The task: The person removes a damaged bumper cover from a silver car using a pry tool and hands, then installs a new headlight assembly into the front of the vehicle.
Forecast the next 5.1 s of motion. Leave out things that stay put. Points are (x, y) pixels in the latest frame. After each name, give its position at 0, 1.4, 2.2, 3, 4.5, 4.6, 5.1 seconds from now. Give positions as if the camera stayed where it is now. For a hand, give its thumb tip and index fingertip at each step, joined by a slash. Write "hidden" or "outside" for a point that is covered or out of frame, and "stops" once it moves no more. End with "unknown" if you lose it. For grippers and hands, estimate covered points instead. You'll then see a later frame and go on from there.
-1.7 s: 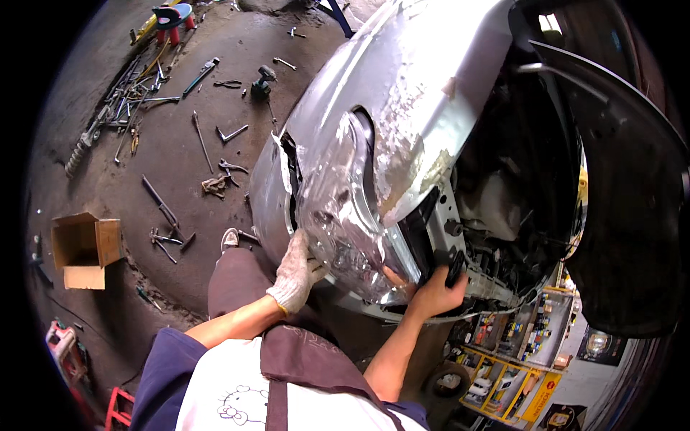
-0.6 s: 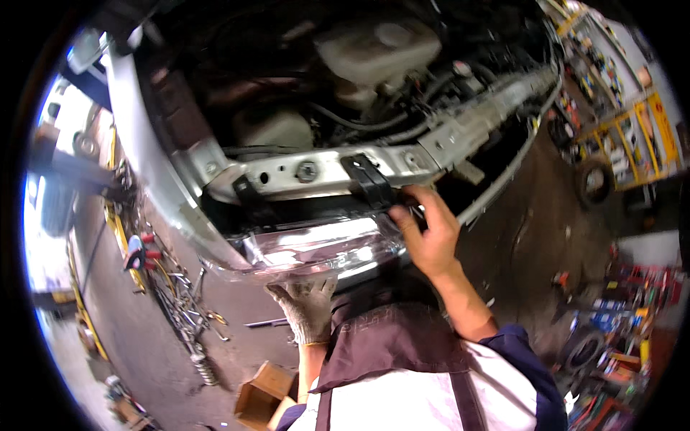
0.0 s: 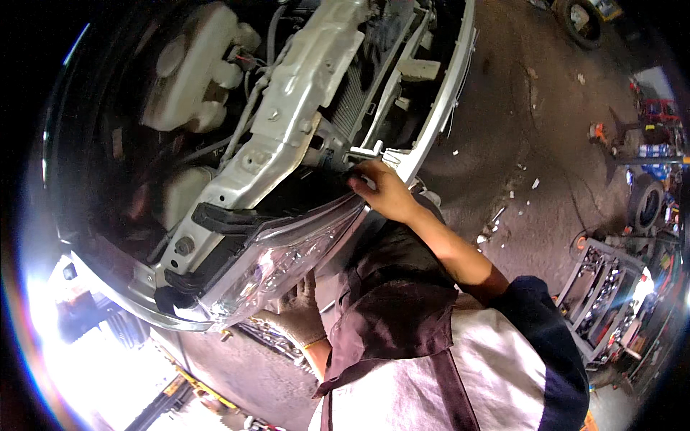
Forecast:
clear plastic-wrapped headlight assembly: (278, 262) (266, 265) (298, 229) (317, 208) (287, 193) stops
left hand: (249, 313)/(272, 272) (249, 313)/(264, 282) (246, 286)/(260, 267) (282, 270)/(273, 265) (243, 278)/(272, 265) (241, 277)/(268, 264) (247, 284)/(266, 267)
right hand: (351, 183)/(354, 170) (346, 195)/(337, 184) (382, 156)/(379, 148) (392, 148)/(385, 145) (388, 143)/(382, 140) (388, 143)/(383, 141) (387, 137)/(382, 138)

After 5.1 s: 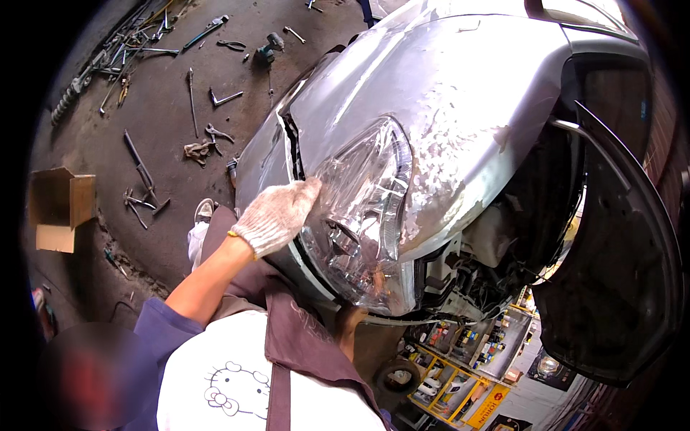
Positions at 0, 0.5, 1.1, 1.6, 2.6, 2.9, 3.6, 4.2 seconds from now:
clear plastic-wrapped headlight assembly: (358, 230) (361, 237) (340, 254) (328, 240) (341, 240) (342, 245) (339, 243) (334, 243)
left hand: (314, 182)/(306, 195) (365, 208)/(353, 147) (393, 220)/(394, 153) (400, 260)/(442, 239) (412, 267)/(442, 242) (415, 271)/(442, 245) (419, 274)/(443, 247) (420, 281)/(443, 246)
right hand: (364, 293)/(357, 283) (364, 289)/(356, 280) (355, 290)/(347, 280) (343, 280)/(336, 271) (348, 283)/(337, 273) (345, 285)/(337, 273) (342, 278)/(333, 267) (344, 282)/(335, 272)

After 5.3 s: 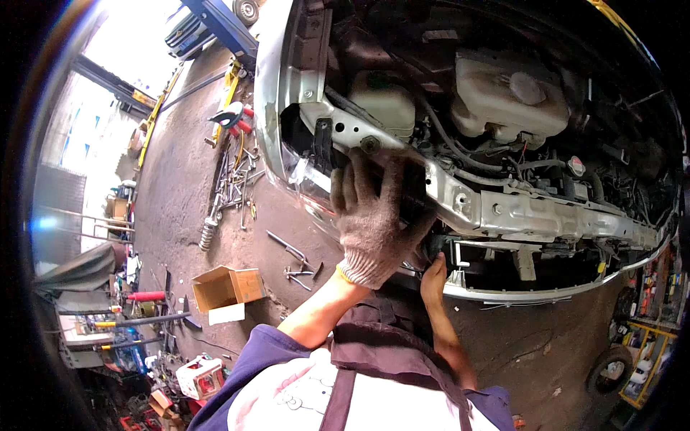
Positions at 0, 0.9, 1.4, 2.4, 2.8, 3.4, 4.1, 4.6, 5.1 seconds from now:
clear plastic-wrapped headlight assembly: (323, 199) (349, 197) (321, 201) (325, 210) (319, 215) stops
small metal bolt: hidden hidden hidden (441, 124) (416, 167) hidden hidden hidden hidden
right hand: (440, 253)/(435, 248) (445, 249)/(443, 248) (541, 37)/(543, 47) (452, 118)/(448, 109) (425, 167)/(418, 156) (428, 173)/(427, 164) (432, 173)/(431, 162) (426, 169)/(447, 156) (431, 168)/(437, 157)

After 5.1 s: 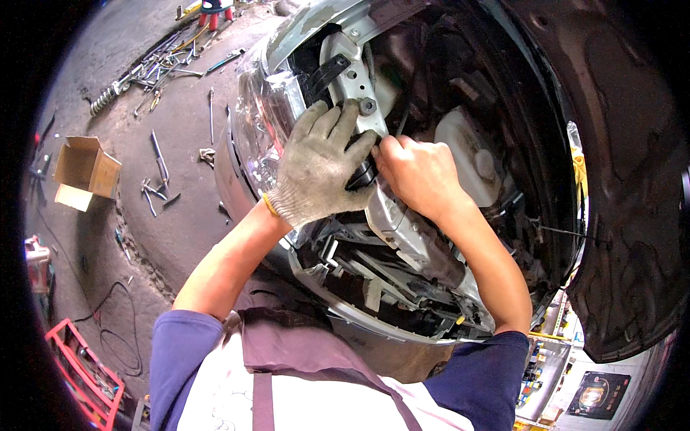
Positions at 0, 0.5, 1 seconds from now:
clear plastic-wrapped headlight assembly: (262, 135) (266, 129) (277, 122)
right hand: (385, 163)/(396, 158) (385, 161)/(392, 154) (372, 156)/(379, 153)

